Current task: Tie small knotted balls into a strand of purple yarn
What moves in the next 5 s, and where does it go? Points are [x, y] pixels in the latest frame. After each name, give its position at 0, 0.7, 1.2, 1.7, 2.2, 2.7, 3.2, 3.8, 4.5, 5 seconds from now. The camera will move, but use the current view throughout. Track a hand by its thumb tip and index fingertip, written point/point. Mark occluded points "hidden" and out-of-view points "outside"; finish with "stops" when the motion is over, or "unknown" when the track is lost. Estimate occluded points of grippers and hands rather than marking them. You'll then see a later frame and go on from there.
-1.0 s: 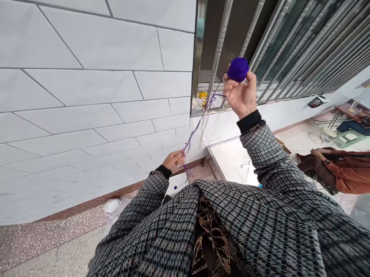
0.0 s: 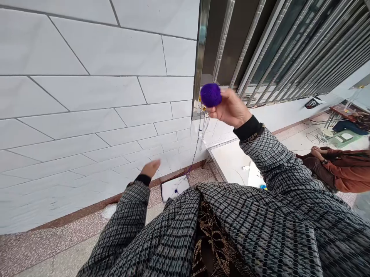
purple yarn ball: [210, 95] [212, 88] [207, 150] [233, 103] [207, 152] [207, 85] [219, 102] [235, 75] [199, 93] [205, 97]
left hand: [170, 148]/[168, 149] [195, 147]/[192, 153] [186, 144]/[178, 152] [188, 147]/[185, 150] [185, 149]/[177, 154] [196, 154]/[189, 159] [181, 143]/[180, 147] [172, 167]/[167, 170] [197, 118]/[196, 121] [196, 139]/[195, 146]
right hand: [211, 81]/[207, 93] [211, 78]/[212, 86] [210, 151]/[200, 146] [238, 97]/[221, 100] [209, 151]/[200, 146] [204, 93]/[203, 86] [227, 106]/[208, 103] [239, 72]/[229, 76] [192, 92]/[191, 89] [199, 103]/[199, 93]

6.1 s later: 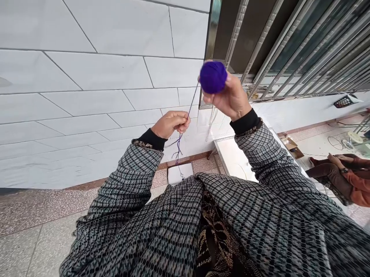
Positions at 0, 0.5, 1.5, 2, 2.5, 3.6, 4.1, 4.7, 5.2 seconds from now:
purple yarn ball: [213, 77] [243, 53] [369, 2] [222, 60] [201, 73] [255, 47] [311, 22] [204, 80] [197, 115]
left hand: [189, 124]/[183, 127] [173, 133]/[171, 135] unknown
right hand: [211, 82]/[200, 72] [251, 47]/[244, 55] outside/[367, 12] [222, 50]/[221, 55] [196, 80]/[201, 65] [261, 49]/[248, 45] [313, 20]/[308, 27] [202, 78]/[205, 76] [196, 120]/[195, 112]

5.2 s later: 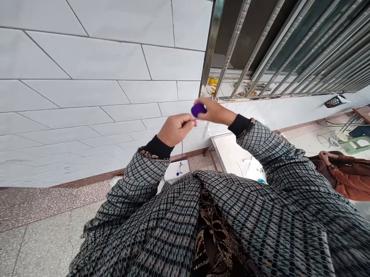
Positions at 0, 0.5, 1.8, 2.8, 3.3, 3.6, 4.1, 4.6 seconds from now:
purple yarn ball: [198, 110] [197, 95] [202, 139] [226, 91] [304, 49] [327, 22] [189, 94] [195, 99]
left hand: [192, 122]/[192, 127] [196, 127]/[193, 132] [185, 129]/[180, 133] [165, 137]/[169, 142] unknown
right hand: [196, 115]/[196, 107] [193, 106]/[193, 93] [208, 142]/[197, 138] [212, 105]/[206, 106] [306, 54]/[301, 51] [328, 23]/[328, 26] [188, 87]/[191, 95] [194, 105]/[192, 94]

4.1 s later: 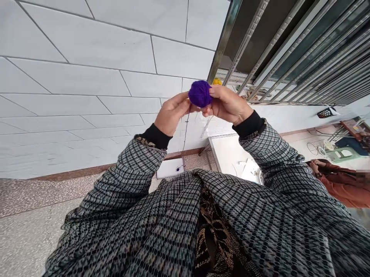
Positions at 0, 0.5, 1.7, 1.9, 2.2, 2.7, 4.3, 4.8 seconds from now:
purple yarn ball: [200, 93] [201, 98] [238, 72] [209, 80] [207, 125] [197, 124] hidden hidden
left hand: [188, 98]/[193, 97] [199, 129]/[195, 135] [189, 133]/[179, 135] [198, 143]/[189, 145] [176, 114]/[170, 120] [181, 118]/[175, 124] unknown
right hand: [203, 85]/[201, 94] [200, 104]/[199, 93] [236, 79]/[226, 71] [207, 86]/[211, 77] [211, 131]/[201, 115] [199, 129]/[189, 114] unknown

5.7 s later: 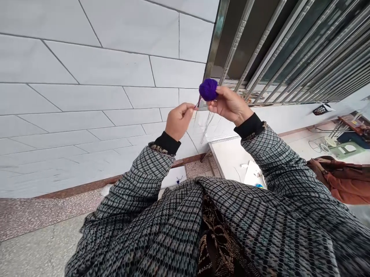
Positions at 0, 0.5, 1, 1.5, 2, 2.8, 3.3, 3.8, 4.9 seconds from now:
purple yarn ball: [209, 89] [198, 122] [205, 116] [207, 110] [209, 109] [227, 120] [281, 61] [306, 63] [198, 113]
left hand: [197, 110]/[200, 110] [187, 113]/[186, 117] [188, 116]/[186, 121] [186, 118]/[186, 124] [191, 125]/[187, 129] [163, 144]/[159, 147] [148, 172]/[141, 178] [118, 172]/[114, 183] [176, 144]/[174, 141]
right hand: [205, 84]/[209, 90] [201, 126]/[196, 115] [207, 115]/[200, 104] [209, 113]/[203, 102] [211, 113]/[204, 101] [234, 119]/[217, 114] [285, 65]/[286, 68] [309, 63]/[302, 70] [198, 109]/[200, 112]

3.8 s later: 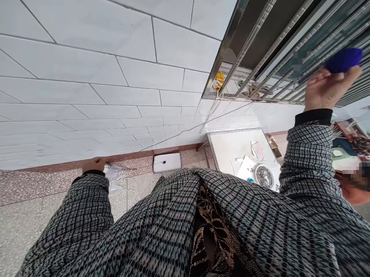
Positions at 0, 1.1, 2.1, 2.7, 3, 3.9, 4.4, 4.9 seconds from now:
purple yarn ball: [343, 60] [206, 104] [210, 91] [206, 86] [200, 118] [278, 75] [312, 69] [267, 77]
left hand: [109, 157]/[105, 169] [175, 134]/[173, 129] [189, 130]/[188, 135] [190, 128]/[189, 134] unknown
right hand: [346, 62]/[337, 69] [208, 100]/[208, 102] [206, 94]/[206, 87] [204, 94]/[205, 82] [202, 123]/[193, 109] [223, 114]/[218, 98] [247, 98]/[264, 106] [277, 77]/[278, 81]

